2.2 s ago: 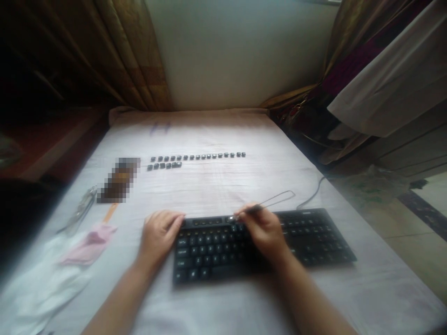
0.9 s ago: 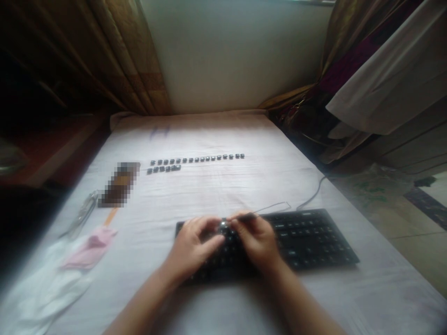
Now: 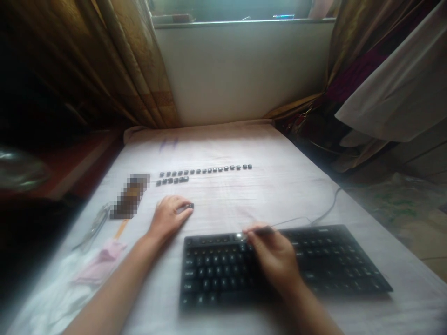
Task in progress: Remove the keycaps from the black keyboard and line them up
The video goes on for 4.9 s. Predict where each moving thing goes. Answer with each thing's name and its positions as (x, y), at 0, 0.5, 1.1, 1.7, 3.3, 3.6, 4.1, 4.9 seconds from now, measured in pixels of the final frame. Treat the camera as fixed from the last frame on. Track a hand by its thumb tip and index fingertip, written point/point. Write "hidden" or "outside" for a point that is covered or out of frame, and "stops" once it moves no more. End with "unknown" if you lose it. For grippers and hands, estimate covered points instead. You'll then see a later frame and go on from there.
wire keycap puller: (263, 230) (263, 230) (263, 228) (281, 222) (275, 204) (223, 212) (209, 225) (207, 231)
black keyboard: (278, 267) (278, 267) (278, 267) (278, 267) (235, 260) (229, 258) stops
black keycap: (191, 206) (191, 175) stops
left hand: (190, 208)/(190, 205) (190, 178)/(191, 176) (190, 180)/(190, 177) (186, 198)/(187, 195) (152, 220)/(159, 216) (146, 209)/(156, 212) (149, 209)/(157, 211) (169, 222)/(170, 211)
right hand: (249, 233)/(247, 233) (251, 232)/(248, 231) (251, 233)/(248, 231) (267, 225)/(266, 223) (261, 210)/(261, 209) (213, 221)/(214, 218) (205, 233)/(200, 233) (203, 235)/(199, 239)

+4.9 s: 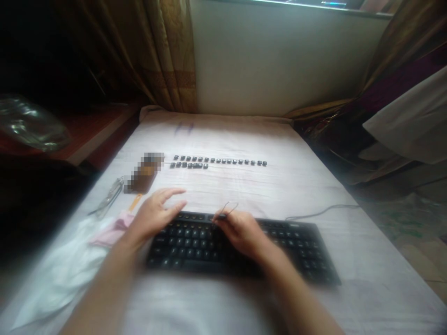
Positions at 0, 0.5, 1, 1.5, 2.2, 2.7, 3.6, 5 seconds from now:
wire keycap puller: (222, 217) (227, 214) (239, 206) (237, 211) (263, 197) (275, 194) (282, 191) (261, 218)
black keycap: hidden hidden (222, 217) (218, 219) (209, 209) (209, 170) (210, 164) (211, 166)
left hand: (185, 203)/(184, 193) (208, 257)/(216, 215) (217, 230)/(221, 221) (216, 226)/(221, 221) (209, 213)/(209, 208) (210, 171)/(211, 169) (211, 166)/(211, 164) (182, 215)/(183, 210)
right hand: (218, 220)/(213, 223) (222, 217)/(219, 217) (230, 212)/(227, 213) (228, 216)/(222, 215) (250, 201)/(248, 198) (261, 197)/(259, 193) (268, 193)/(265, 189) (251, 220)/(247, 220)

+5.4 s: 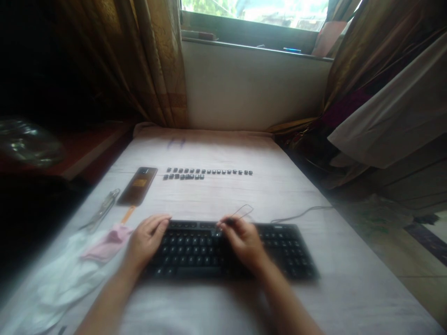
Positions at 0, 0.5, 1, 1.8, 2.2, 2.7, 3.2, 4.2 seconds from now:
wire keycap puller: (230, 221) (219, 224) (221, 226) (241, 221) (242, 227) (245, 225) (260, 219) (261, 217)
black keycap: hidden hidden hidden (222, 232) (222, 235) (221, 233) (208, 197) (207, 174)
left hand: (166, 222)/(169, 219) (167, 222)/(170, 220) (167, 221)/(170, 221) (197, 235)/(197, 224) (222, 241)/(219, 234) (219, 242)/(220, 231) (208, 202)/(207, 200) (206, 177)/(206, 175)
right hand: (223, 225)/(220, 225) (214, 228)/(211, 232) (217, 229)/(211, 230) (232, 224)/(229, 226) (233, 229)/(229, 229) (237, 227)/(234, 225) (251, 219)/(248, 218) (253, 219)/(250, 217)

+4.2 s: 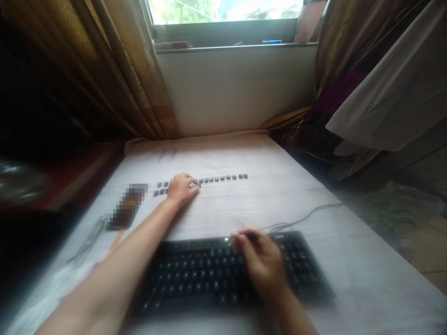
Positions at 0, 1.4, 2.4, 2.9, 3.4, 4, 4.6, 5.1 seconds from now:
wire keycap puller: (251, 234) (264, 229) (223, 245) (211, 247) (218, 245) (235, 237) (232, 247) (241, 242)
left hand: (198, 188)/(197, 186) (187, 223)/(189, 219) (177, 246)/(182, 241) (178, 248)/(181, 242) (205, 280)/(198, 243) (213, 278)/(208, 244) (213, 261)/(217, 254) (214, 255)/(215, 253)
right hand: (242, 237)/(239, 235) (249, 228)/(251, 228) (217, 248)/(212, 250) (207, 249)/(206, 255) (213, 248)/(210, 250) (227, 239)/(223, 243) (223, 250)/(217, 251) (232, 244)/(228, 241)

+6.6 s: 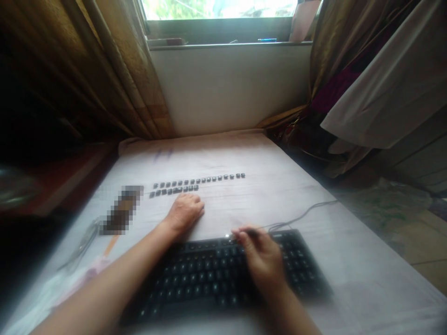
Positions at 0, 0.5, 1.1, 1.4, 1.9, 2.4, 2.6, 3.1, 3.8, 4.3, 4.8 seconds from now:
wire keycap puller: (251, 233) (250, 233) (250, 232) (250, 232) (256, 228) (238, 236) (234, 240) (226, 249) (225, 246) (245, 232) (241, 241)
black keycap: (202, 204) (200, 185) stops
left hand: (202, 209)/(200, 212) (199, 190)/(200, 187) (200, 188)/(200, 186) (201, 188)/(201, 185) (192, 207)/(193, 201) (205, 272)/(198, 237) (205, 275)/(198, 238) (207, 277)/(199, 239) (207, 277)/(199, 239) (207, 278)/(199, 238) (221, 262)/(218, 245)
right hand: (242, 234)/(239, 232) (240, 233)/(237, 231) (241, 233)/(238, 231) (241, 233)/(238, 231) (245, 228)/(242, 228) (231, 239)/(231, 236) (228, 243)/(226, 243) (222, 252)/(215, 253) (221, 250)/(215, 252) (235, 236)/(233, 234) (232, 244)/(230, 244)

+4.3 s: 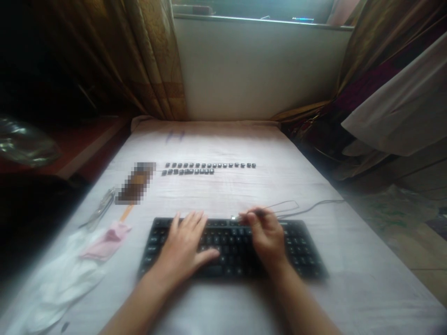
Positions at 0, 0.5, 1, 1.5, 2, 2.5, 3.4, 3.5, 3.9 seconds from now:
wire keycap puller: (257, 213) (253, 220) (255, 223) (268, 215) (269, 214) stops
black keycap: (234, 220) (231, 225) (232, 226) (214, 191) (209, 193) (218, 170) stops
left hand: (214, 251)/(209, 216) (230, 237)/(228, 223) (230, 235)/(234, 231) (215, 197)/(216, 193) (208, 198)/(211, 191) (216, 174)/(217, 170) stops
right hand: (247, 216)/(245, 215) (245, 222)/(243, 221) (246, 224)/(243, 222) (258, 215)/(257, 213) (259, 214)/(258, 211) (260, 213)/(257, 211) (262, 213)/(260, 211) stops

